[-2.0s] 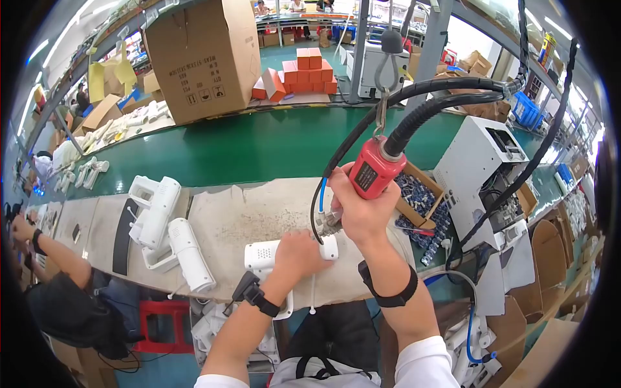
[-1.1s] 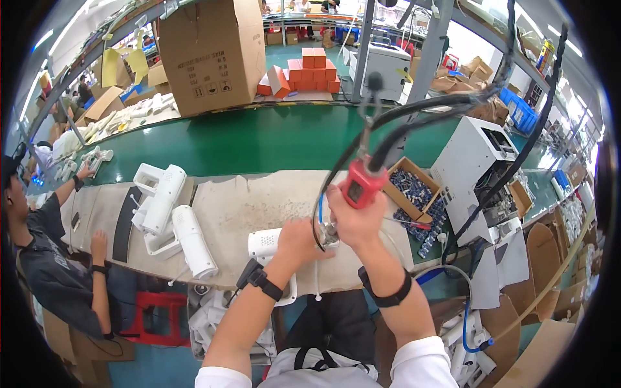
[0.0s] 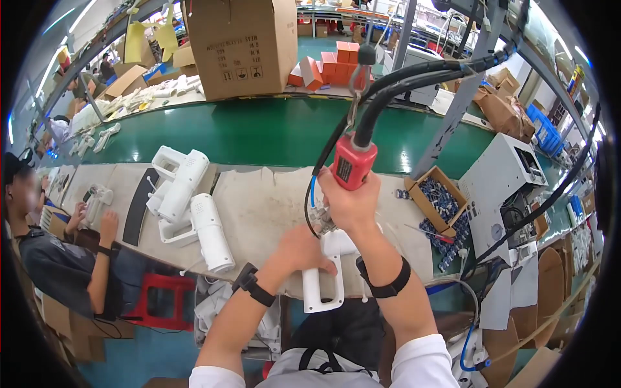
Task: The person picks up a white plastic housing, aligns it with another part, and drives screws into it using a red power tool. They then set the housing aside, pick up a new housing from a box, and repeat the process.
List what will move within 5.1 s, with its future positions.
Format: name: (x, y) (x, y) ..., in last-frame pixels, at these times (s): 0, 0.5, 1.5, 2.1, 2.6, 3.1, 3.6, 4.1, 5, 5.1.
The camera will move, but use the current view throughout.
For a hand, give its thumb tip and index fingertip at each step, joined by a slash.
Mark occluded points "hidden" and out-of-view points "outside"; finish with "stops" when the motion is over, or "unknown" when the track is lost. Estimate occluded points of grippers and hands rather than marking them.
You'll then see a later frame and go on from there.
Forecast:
red power screwdriver: (351, 165) (408, 155) (436, 175) (383, 160) (369, 167) (391, 183) (400, 149) (339, 158) (335, 182) (355, 177)
white plastic housing: (324, 254) (327, 252) (330, 254) (324, 249) (327, 249) (335, 242) (343, 241) (342, 243) (345, 234) (345, 234)
left hand: (333, 271)/(315, 233) (340, 254)/(338, 222) (318, 253)/(341, 245) (331, 268)/(314, 232) (336, 265)/(320, 227) (340, 259)/(326, 227) (330, 260)/(309, 225) (335, 260)/(314, 236) (340, 263)/(320, 226) (337, 260)/(314, 224)
right hand: (322, 168)/(328, 172) (369, 169)/(366, 169) (393, 200)/(396, 196) (347, 163)/(349, 165) (339, 171)/(345, 172) (358, 189)/(363, 188) (350, 160)/(355, 160) (304, 162)/(310, 166) (304, 190)/(310, 191) (314, 186)/(321, 186)

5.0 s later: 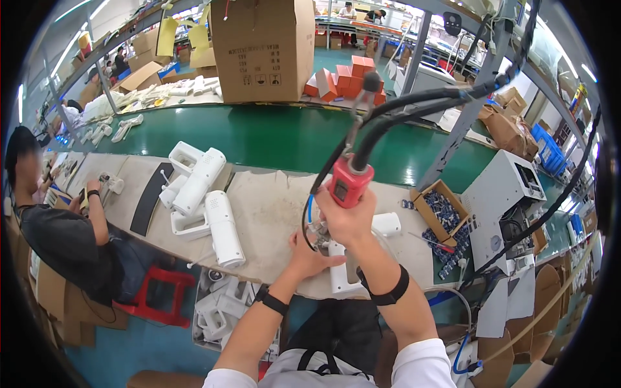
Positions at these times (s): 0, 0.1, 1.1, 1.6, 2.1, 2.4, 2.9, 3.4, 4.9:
red power screwdriver: (347, 184) (366, 180) (438, 191) (418, 197) (405, 193) (367, 200) (436, 169) (412, 163) (412, 163)
white plastic housing: (351, 237) (351, 237) (346, 214) (346, 215) (339, 216) (334, 216) (333, 224) (291, 291) hidden
white plastic housing: (197, 178) (197, 178) (197, 178) (197, 178) (197, 178) (197, 178) (197, 178) (197, 178) (308, 229)
left hand: (345, 264)/(328, 228) (342, 261)/(322, 226) (341, 240)/(312, 205) (337, 238)/(311, 205) (332, 235)/(316, 204) (327, 236)/(315, 206) (322, 250)/(300, 216) (250, 317)/(239, 266) (316, 287)/(306, 255)
right hand: (322, 187)/(327, 189) (333, 184)/(339, 184) (399, 190)/(402, 191) (381, 196)/(383, 198) (358, 197)/(361, 198) (338, 204)/(341, 206) (417, 176)/(426, 162) (353, 296)/(350, 275) (382, 194)/(424, 162)

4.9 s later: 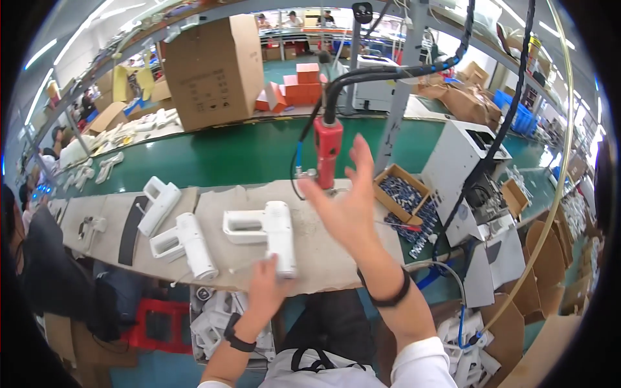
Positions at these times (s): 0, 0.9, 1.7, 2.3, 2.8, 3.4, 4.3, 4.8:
red power screwdriver: (327, 150) (367, 161) (370, 151) (363, 154) (362, 157) (346, 169) (341, 186) (331, 155)
white plastic housing: (272, 233) (281, 245) (280, 244) (280, 245) (279, 246) (281, 245) (283, 248) (299, 251)
left hand: (291, 285)/(275, 257) (331, 255)/(315, 238) (337, 243)/(320, 228) (318, 232)/(322, 226) (312, 237)/(322, 224) (334, 257)/(318, 234) (323, 260)/(315, 227) (307, 267)/(291, 239)
right hand: (315, 186)/(351, 149) (337, 166)/(341, 169) (342, 154)/(345, 156) (330, 158)/(334, 160) (330, 162)/(331, 165) (322, 174)/(325, 178) (318, 191)/(322, 195) (302, 163)/(306, 165)

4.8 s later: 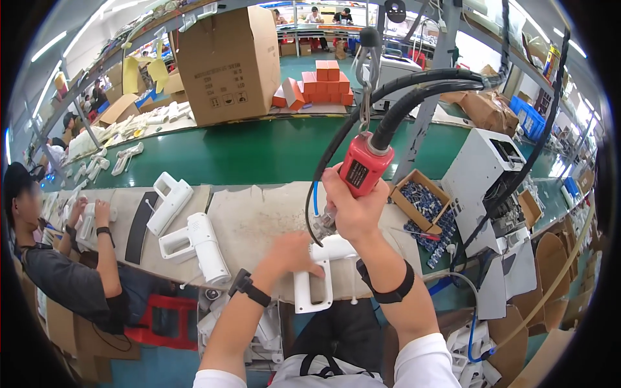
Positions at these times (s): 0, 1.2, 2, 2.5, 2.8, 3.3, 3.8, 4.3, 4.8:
red power screwdriver: (363, 167) (348, 188) (322, 160) (345, 162) (356, 161) (333, 166) (304, 187) (325, 180) (418, 163)
white plastic housing: (314, 259) (322, 249) (328, 246) (331, 243) (330, 243) (331, 241) (330, 239) (322, 239) (324, 216)
left hand: (321, 274)/(305, 245) (330, 261)/(314, 229) (324, 259)/(301, 241) (323, 257)/(294, 232) (325, 258)/(293, 230) (325, 260)/(295, 231) (324, 261)/(303, 235) (323, 259)/(295, 232) (324, 241)/(295, 214)
right hand: (327, 171)/(330, 173) (320, 196)/(325, 199) (285, 164)/(292, 173) (294, 171)/(300, 174) (302, 168)/(307, 175) (286, 177)/(294, 182) (273, 193)/(279, 195) (295, 191)/(299, 195) (374, 166)/(375, 166)

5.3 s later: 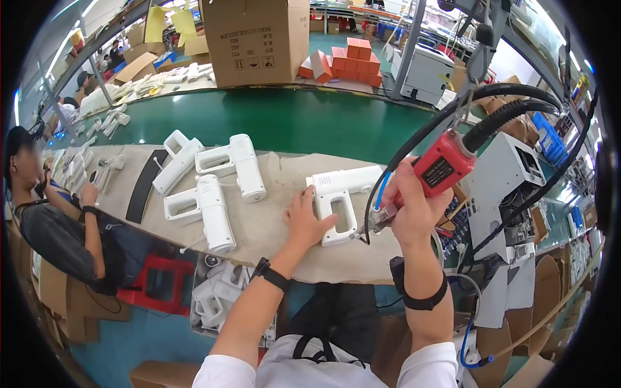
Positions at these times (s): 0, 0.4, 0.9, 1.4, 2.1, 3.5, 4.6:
red power screwdriver: (440, 168) (399, 172) (394, 166) (351, 178) (424, 150) (424, 150) (515, 186)
white plastic housing: (340, 191) (337, 193) (334, 195) (333, 196) (275, 230) hidden hidden
white plastic housing: (241, 165) (241, 165) (241, 165) (241, 165) (241, 165) (307, 188) (324, 218)
left hand: (334, 218)/(310, 188) (334, 220)/(311, 189) (329, 218)/(312, 187) (323, 220)/(310, 192) (257, 272)/(234, 225) (295, 205)/(296, 192) (386, 231)/(390, 221)
right hand: (405, 162)/(401, 164) (371, 172)/(371, 179) (349, 167)/(348, 174) (323, 181)/(325, 184) (370, 245)/(379, 225) (430, 380)/(415, 379) (476, 176)/(480, 170)

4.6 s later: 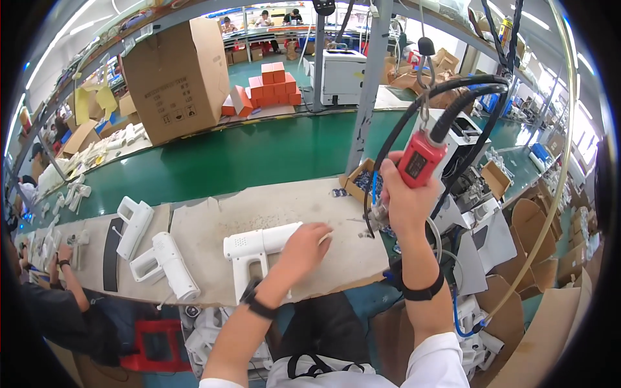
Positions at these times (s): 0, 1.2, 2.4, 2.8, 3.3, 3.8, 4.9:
red power screwdriver: (419, 162) (451, 185) (451, 191) (416, 200) (378, 205) (376, 196) (328, 155)
left hand: (326, 241)/(327, 230) (344, 216)/(345, 217) (347, 234)/(344, 227) (326, 268)/(327, 254) (304, 268)/(308, 259) (296, 262)/(299, 252) (297, 253)/(282, 235)
right hand: (384, 164)/(389, 157) (401, 198)/(412, 189) (397, 201)/(407, 193) (357, 203)/(361, 198) (319, 201)/(323, 199) (313, 196)/(316, 191) (303, 163)/(304, 167)

